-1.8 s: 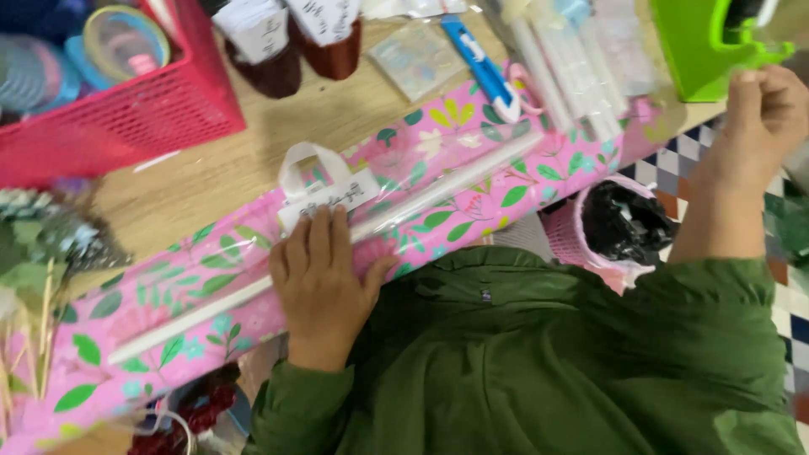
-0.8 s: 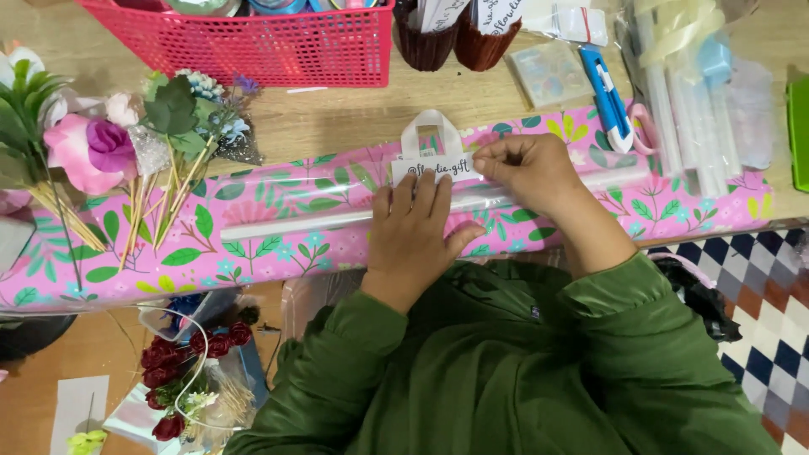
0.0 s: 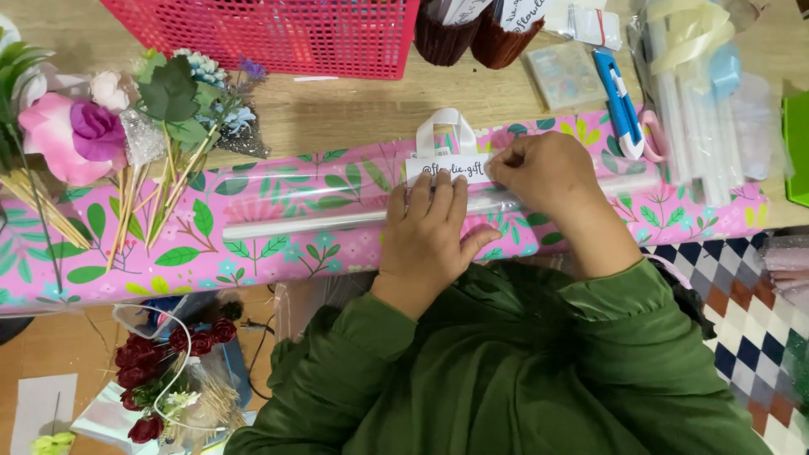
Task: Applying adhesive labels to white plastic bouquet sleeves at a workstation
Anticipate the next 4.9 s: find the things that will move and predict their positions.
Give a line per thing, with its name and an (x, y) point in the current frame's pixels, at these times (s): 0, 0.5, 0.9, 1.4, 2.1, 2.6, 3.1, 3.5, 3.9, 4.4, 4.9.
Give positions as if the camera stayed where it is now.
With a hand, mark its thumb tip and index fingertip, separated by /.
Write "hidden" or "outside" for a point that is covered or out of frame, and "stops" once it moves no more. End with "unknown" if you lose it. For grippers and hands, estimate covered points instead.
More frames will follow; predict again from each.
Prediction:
rolled clear plastic sleeve with white label and ribbon handle: (455, 201) (464, 202) (470, 205) (477, 204) (475, 205) (471, 206) (453, 214) (438, 207) (438, 207) (438, 207) (423, 197)
left hand: (500, 225)/(459, 175) (503, 227)/(464, 176) (506, 231)/(468, 178) (496, 228)/(470, 175) (493, 231)/(469, 178) (491, 234)/(467, 180) (486, 238)/(454, 184) (514, 272)/(505, 234) (494, 266)/(488, 253) (452, 246)/(450, 248) (464, 236)/(434, 187)
right hand: (494, 170)/(502, 170) (499, 159)/(523, 169) (547, 160)/(557, 160) outside outside outside outside (591, 233)/(580, 234) (512, 256)/(504, 249) (465, 260)/(491, 161) (436, 158)/(423, 82)

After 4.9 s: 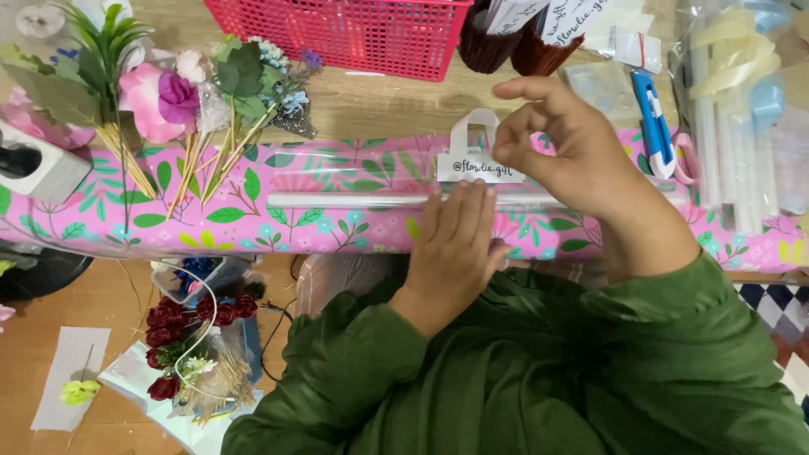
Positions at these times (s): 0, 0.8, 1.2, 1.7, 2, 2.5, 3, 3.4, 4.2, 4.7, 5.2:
rolled clear plastic sleeve with white label and ribbon handle: (478, 196) (476, 198) (479, 204) (489, 206) (499, 209) (510, 210) (507, 209) (509, 211) (484, 202) (466, 201) (461, 201)
left hand: (512, 238)/(491, 185) (530, 240)/(492, 184) (529, 245)/(493, 187) (531, 250)/(494, 188) (523, 246)/(494, 194) (525, 246)/(502, 192) (526, 246)/(506, 194) (529, 248)/(506, 193) (512, 238)/(486, 184) (478, 224)/(444, 181) (475, 220)/(446, 179)
right hand: (499, 157)/(498, 86) (444, 170)/(426, 131) (447, 174)/(429, 138) (448, 165)/(451, 133) (672, 156)/(696, 126) outside outside outside (742, 206)/(742, 200) (486, 178)/(477, 178) (470, 183)/(468, 180)

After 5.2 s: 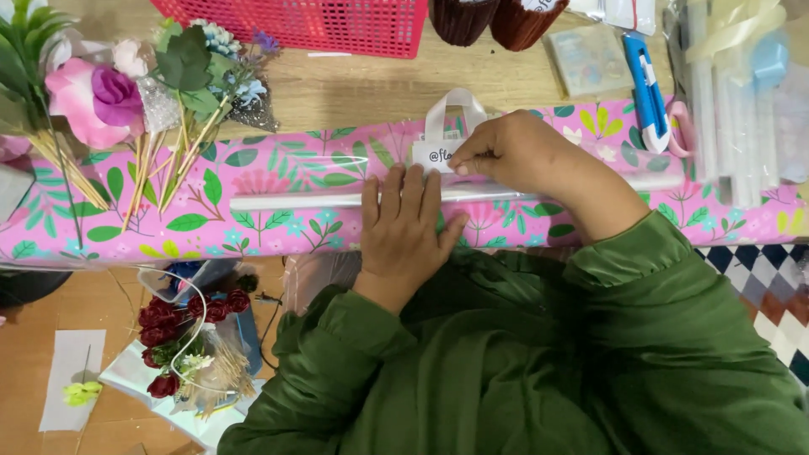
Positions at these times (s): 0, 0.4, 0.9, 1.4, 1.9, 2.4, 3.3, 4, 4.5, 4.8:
rolled clear plastic sleeve with white label and ribbon handle: (451, 191) (453, 194) (459, 196) (463, 193) (478, 195) (508, 179) (575, 75) (283, 107) outside outside
left hand: (467, 212)/(434, 169) (467, 212)/(439, 167) (470, 214)/(450, 173) (468, 209)/(448, 170) (471, 212)/(455, 172) (480, 191)/(488, 174) (515, 195)/(545, 195) (340, 178)/(346, 151) outside (1, 245)/outside
right hand: (460, 170)/(458, 166) (466, 168)/(465, 166) (463, 175)/(469, 168) (501, 164)/(491, 144) (545, 205)/(543, 189) (559, 208)/(578, 179) (647, 283)/(798, 106) (514, 249)/(621, 147) (486, 262)/(531, 220) (479, 270)/(538, 230)

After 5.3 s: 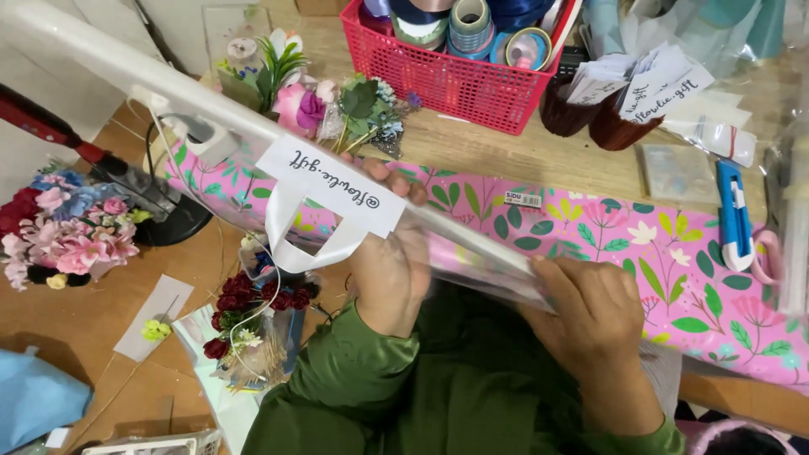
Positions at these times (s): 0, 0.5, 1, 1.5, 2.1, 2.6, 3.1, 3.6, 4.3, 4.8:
rolled clear plastic sleeve with white label and ribbon handle: (335, 181) (374, 167) (326, 195) (335, 158) (339, 144) (358, 151) (403, 163) (387, 180) (450, 169) (408, 171)
left hand: (371, 187)/(347, 161) (488, 252)/(446, 185) (352, 208)/(387, 199) (347, 210)/(392, 207) (357, 184)/(390, 193) (337, 178)/(381, 185) (419, 202)/(442, 193) (376, 212)/(411, 227) (441, 220)/(443, 163) (455, 212)/(470, 213)
right hand: (522, 286)/(537, 260) (525, 304)/(525, 259) (521, 278)/(526, 252) (495, 335)/(490, 305) (495, 328)/(495, 308) (491, 342)/(486, 319) (489, 348)/(492, 333) (481, 360)/(474, 342) (484, 312)/(494, 276) (470, 320)/(478, 292)

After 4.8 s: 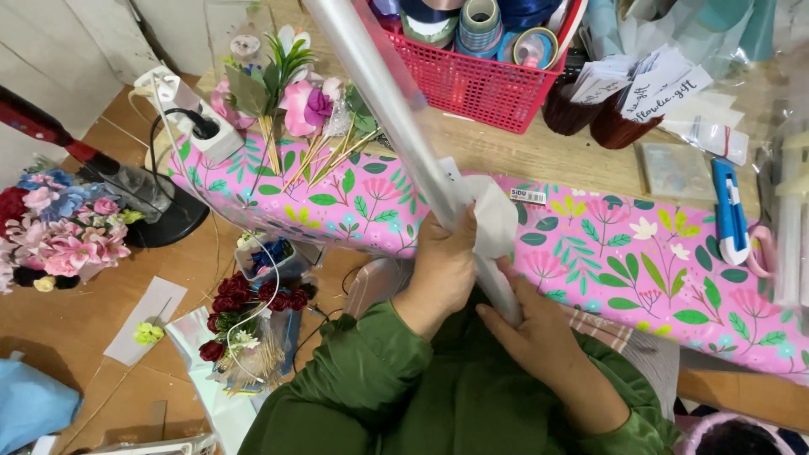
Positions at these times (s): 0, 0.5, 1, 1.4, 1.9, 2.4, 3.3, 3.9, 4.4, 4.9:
rolled clear plastic sleeve with white label and ribbon handle: (423, 171) (353, 154) (283, 197) (411, 178) (490, 265) (511, 270) (512, 273) (527, 269) (560, 280) (589, 287)
left hand: (474, 210)/(488, 212) (418, 188)/(421, 189) (259, 192)/(287, 177) (428, 237)/(429, 235) (449, 247)/(457, 240) (427, 270)/(442, 217) (465, 215)/(432, 232) (462, 216)/(462, 231) (473, 273)/(474, 247) (470, 294)/(465, 272)
right hand: (485, 320)/(492, 291) (482, 325)/(510, 261) (532, 326)/(567, 296) (593, 318)/(637, 287) (549, 298)/(567, 247) (585, 256)/(613, 283) (587, 317)/(610, 307) (586, 304)/(598, 287) (611, 265)/(628, 279) (628, 250)/(638, 270)

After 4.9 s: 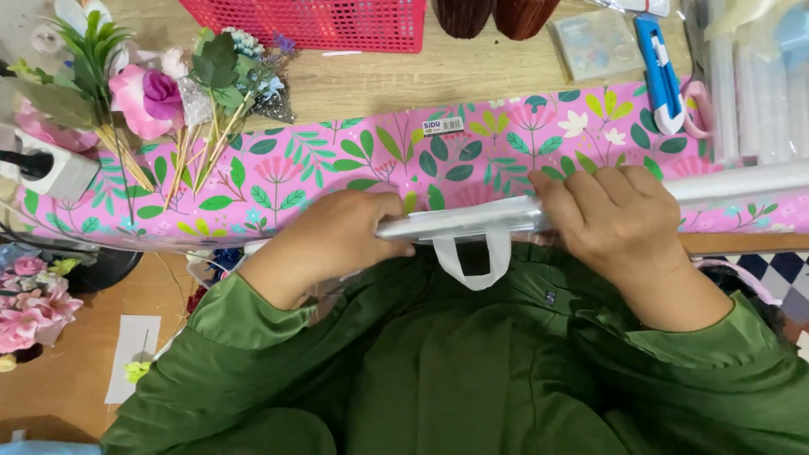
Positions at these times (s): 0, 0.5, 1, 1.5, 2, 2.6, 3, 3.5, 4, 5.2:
rolled clear plastic sleeve with white label and ribbon handle: (518, 212) (479, 207) (473, 205) (462, 210) (429, 197) (412, 207) (404, 208) (387, 225) (343, 100) (642, 113)
left hand: (403, 253)/(392, 230) (391, 201)/(392, 189) (386, 192)/(387, 189) (376, 175)/(370, 204) (356, 161)/(327, 185) (341, 162)/(313, 199) (326, 158)/(298, 207) (348, 141)/(312, 210) (415, 216)/(385, 144) (507, 258)/(507, 231)
right hand: (548, 161)/(562, 182) (559, 201)/(567, 187) (565, 210)/(575, 191) (562, 230)/(564, 211) (643, 204)/(664, 194) outside (764, 259)/(705, 120) (527, 260)/(526, 230) (484, 208)/(498, 198) (614, 165)/(646, 158)

